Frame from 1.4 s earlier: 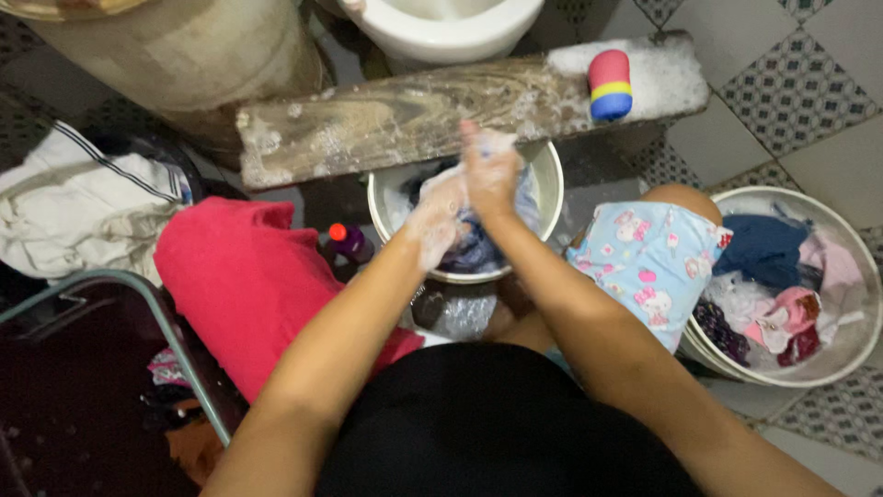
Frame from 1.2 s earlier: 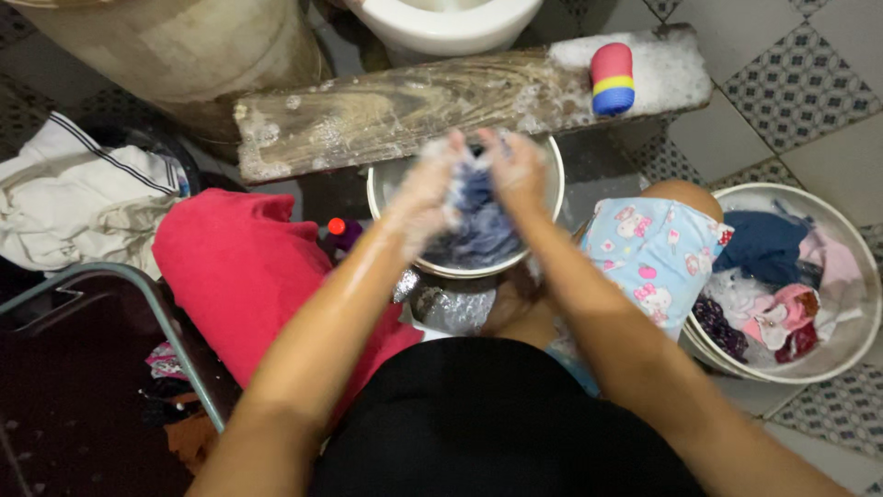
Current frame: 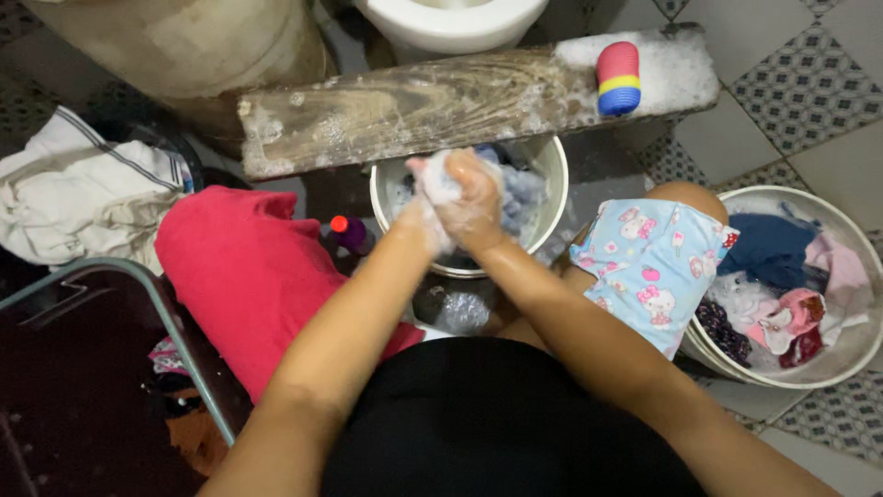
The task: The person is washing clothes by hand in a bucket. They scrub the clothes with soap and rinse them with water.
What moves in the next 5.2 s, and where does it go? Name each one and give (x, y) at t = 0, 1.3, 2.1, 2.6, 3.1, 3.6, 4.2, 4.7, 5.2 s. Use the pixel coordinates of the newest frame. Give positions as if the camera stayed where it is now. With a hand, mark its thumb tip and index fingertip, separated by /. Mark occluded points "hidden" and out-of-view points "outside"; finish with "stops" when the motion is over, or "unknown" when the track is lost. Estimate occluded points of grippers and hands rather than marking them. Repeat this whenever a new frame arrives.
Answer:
blue garment: (483, 193) (493, 201) (455, 184) (473, 195) (435, 167) (489, 199) (428, 151) (440, 161) (482, 186)
left hand: (460, 152)/(472, 150) (466, 156)/(472, 162) (440, 133)/(456, 136) (471, 149)/(481, 155) (392, 122)/(418, 123) (481, 151)/(493, 142) (370, 105)/(423, 108) (412, 115)/(428, 112) (478, 140)/(486, 143)
right hand: (452, 168)/(454, 155) (435, 155)/(451, 160) (455, 170)/(465, 140) (495, 105)/(507, 141) (478, 159)/(479, 157) (483, 145)/(477, 141) (477, 163)/(476, 137) (470, 166)/(479, 150) (463, 159)/(462, 152)

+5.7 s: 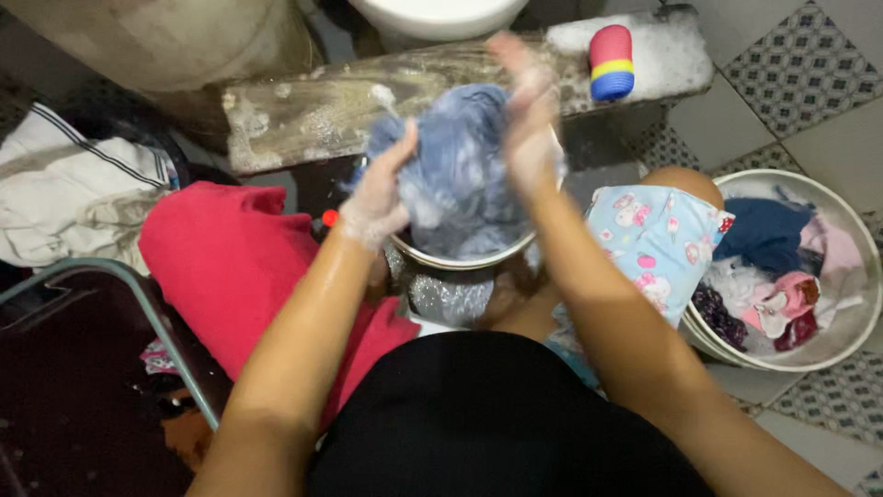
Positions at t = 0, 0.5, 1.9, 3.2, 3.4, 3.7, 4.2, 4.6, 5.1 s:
blue garment: (455, 166) (460, 166) (473, 186) (467, 119) (448, 139) (427, 134) (434, 156) (475, 126) (446, 162)
left hand: (392, 98)/(434, 97) (454, 134)/(478, 126) (445, 107)/(475, 116) (346, 66)/(399, 56) (357, 103)/(433, 83) (349, 86)/(384, 66) (448, 108)/(472, 107) (396, 12)/(454, 8) (452, 165)/(466, 158)
right hand: (516, 87)/(511, 66) (455, 124)/(457, 106) (520, 113)/(523, 106) (577, 19)/(565, 38) (490, 43)/(496, 6) (469, 149)/(480, 127) (457, 144)/(461, 131) (532, 119)/(514, 122) (492, 39)/(470, 49)

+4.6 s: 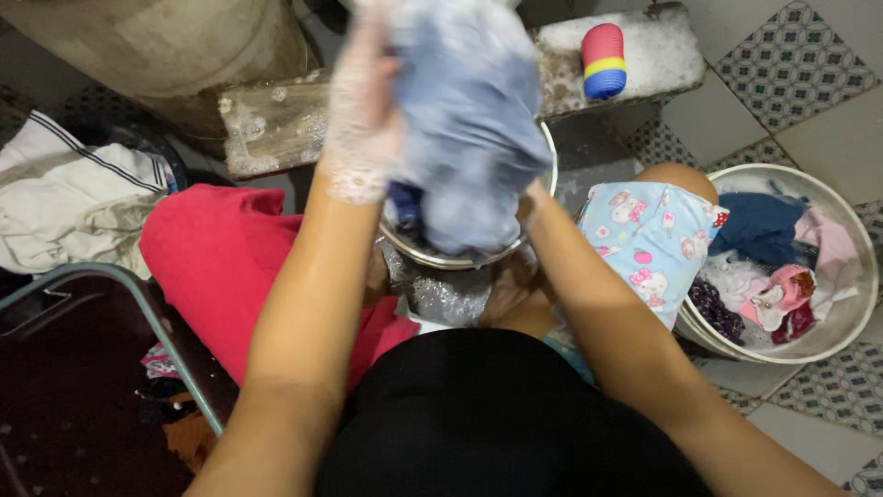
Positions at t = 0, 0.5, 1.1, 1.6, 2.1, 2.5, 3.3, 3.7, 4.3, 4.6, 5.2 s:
blue garment: (466, 124) (438, 161) (492, 165) (476, 163) (450, 166) (455, 135) (421, 162) (417, 173) (431, 158) (454, 136) (450, 206)
left hand: (381, 13)/(440, 7) (444, 164)/(458, 157) (459, 161)/(481, 159) (448, 185)/(413, 124) (368, 151)/(382, 132) (509, 179)/(479, 166) (375, 104)/(408, 98) (458, 127)/(470, 128) (382, 104)/(401, 112) (435, 108)/(430, 92) (472, 101)/(460, 87)
right hand: (523, 115)/(506, 119) (480, 38)/(457, 47) (460, 129)/(461, 138) (474, 152)/(455, 126) (556, 118)/(545, 93) (489, 96)/(487, 65) (449, 161)/(462, 138) (452, 154)/(466, 136) (474, 134)/(484, 92) (493, 102)/(487, 59) (485, 104)/(452, 104)

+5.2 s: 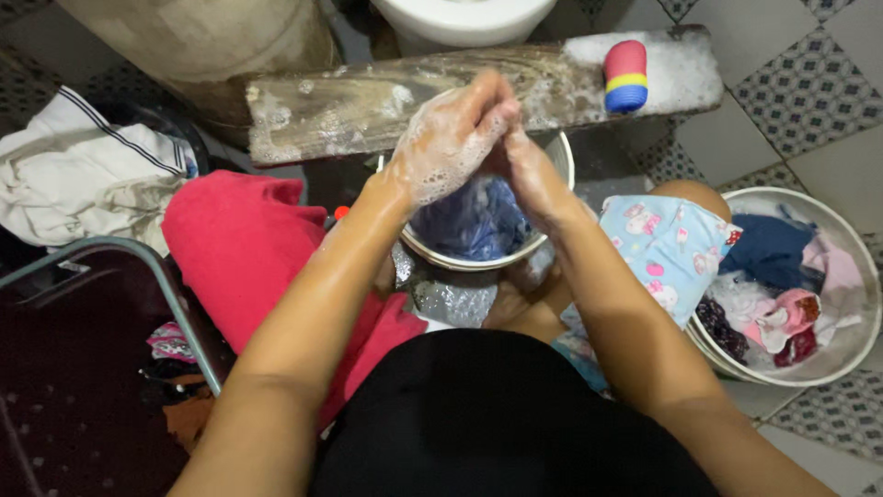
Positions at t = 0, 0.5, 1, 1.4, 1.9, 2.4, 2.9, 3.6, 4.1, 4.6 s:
blue garment: (473, 214) (523, 146) (540, 154) (524, 133) (450, 149) (471, 153) (505, 168) (548, 152) (482, 124) (483, 212)
left hand: (505, 115)/(495, 101) (523, 184)/(534, 162) (498, 173)/(508, 142) (459, 79)/(461, 70) (443, 74)/(456, 62) (387, 126)/(403, 102) (490, 219)/(507, 175) (506, 167)/(493, 152) (438, 87)/(392, 51) (481, 195)/(457, 162)
right hand: (515, 119)/(482, 117) (515, 72)/(487, 52) (598, 72)/(560, 23) (664, 66)/(645, 4) (459, 158)/(455, 158) (524, 149)/(554, 118) (487, 167)/(509, 153) (548, 108)/(535, 96) (591, 84)/(594, 52) (501, 193)/(492, 183)

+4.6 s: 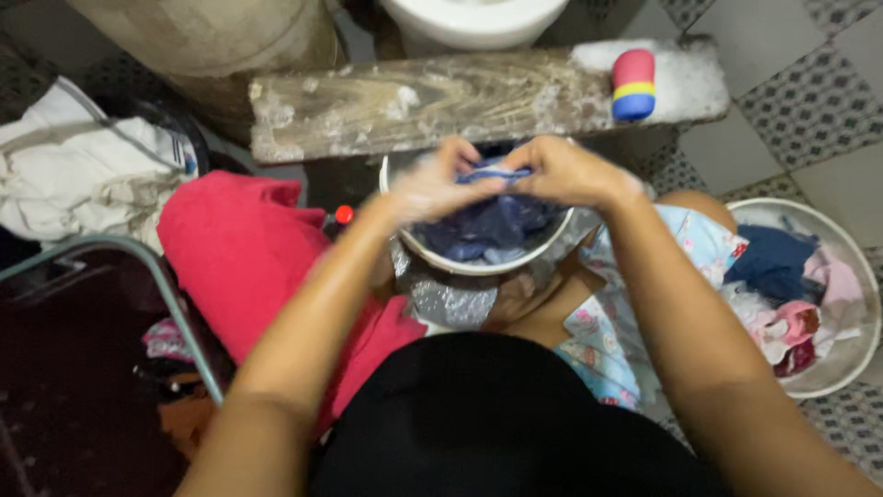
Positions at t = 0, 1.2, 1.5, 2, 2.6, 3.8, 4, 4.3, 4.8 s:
blue garment: (490, 210) (483, 193) (467, 183) (491, 173) (483, 187) (471, 209) (475, 214) (485, 213) (490, 213)
left hand: (489, 193)/(466, 158) (445, 169)/(473, 168) (421, 133)/(489, 161) (411, 140)/(405, 137) (466, 131)/(464, 87) (472, 249)/(470, 195) (461, 248)/(466, 207) (455, 253)/(464, 228) (459, 266)/(463, 259)
right hand: (510, 192)/(501, 181) (478, 280)/(472, 276) (510, 193)/(514, 190) (599, 128)/(590, 136) (478, 142)/(459, 126) (455, 238)/(479, 209) (455, 240)/(477, 218) (458, 245)/(476, 231) (461, 231)/(468, 232)

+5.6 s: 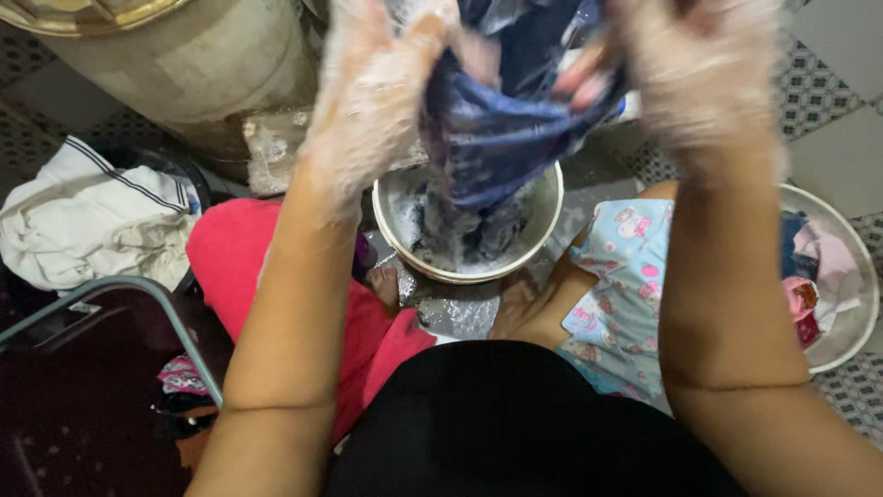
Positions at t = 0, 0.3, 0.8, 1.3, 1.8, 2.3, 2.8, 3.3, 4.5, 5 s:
blue garment: (504, 110) (469, 213) (463, 210) (473, 203) (480, 169) (463, 122) (512, 117) (456, 209) (456, 146) (458, 169)
left hand: (436, 31)/outside (446, 225)/(447, 170) (450, 265)/(459, 230) (450, 262)/(467, 227) (445, 152)/(456, 76) (532, 191)/(442, 108) (457, 166)/(428, 138) (468, 264)/(463, 199) (489, 199)/(441, 157) (413, 150)/(433, 136)
right hand: outside (497, 215)/(515, 164) (469, 252)/(475, 218) (481, 254)/(477, 232) (527, 173)/(519, 142) (482, 129)/(482, 73) unknown

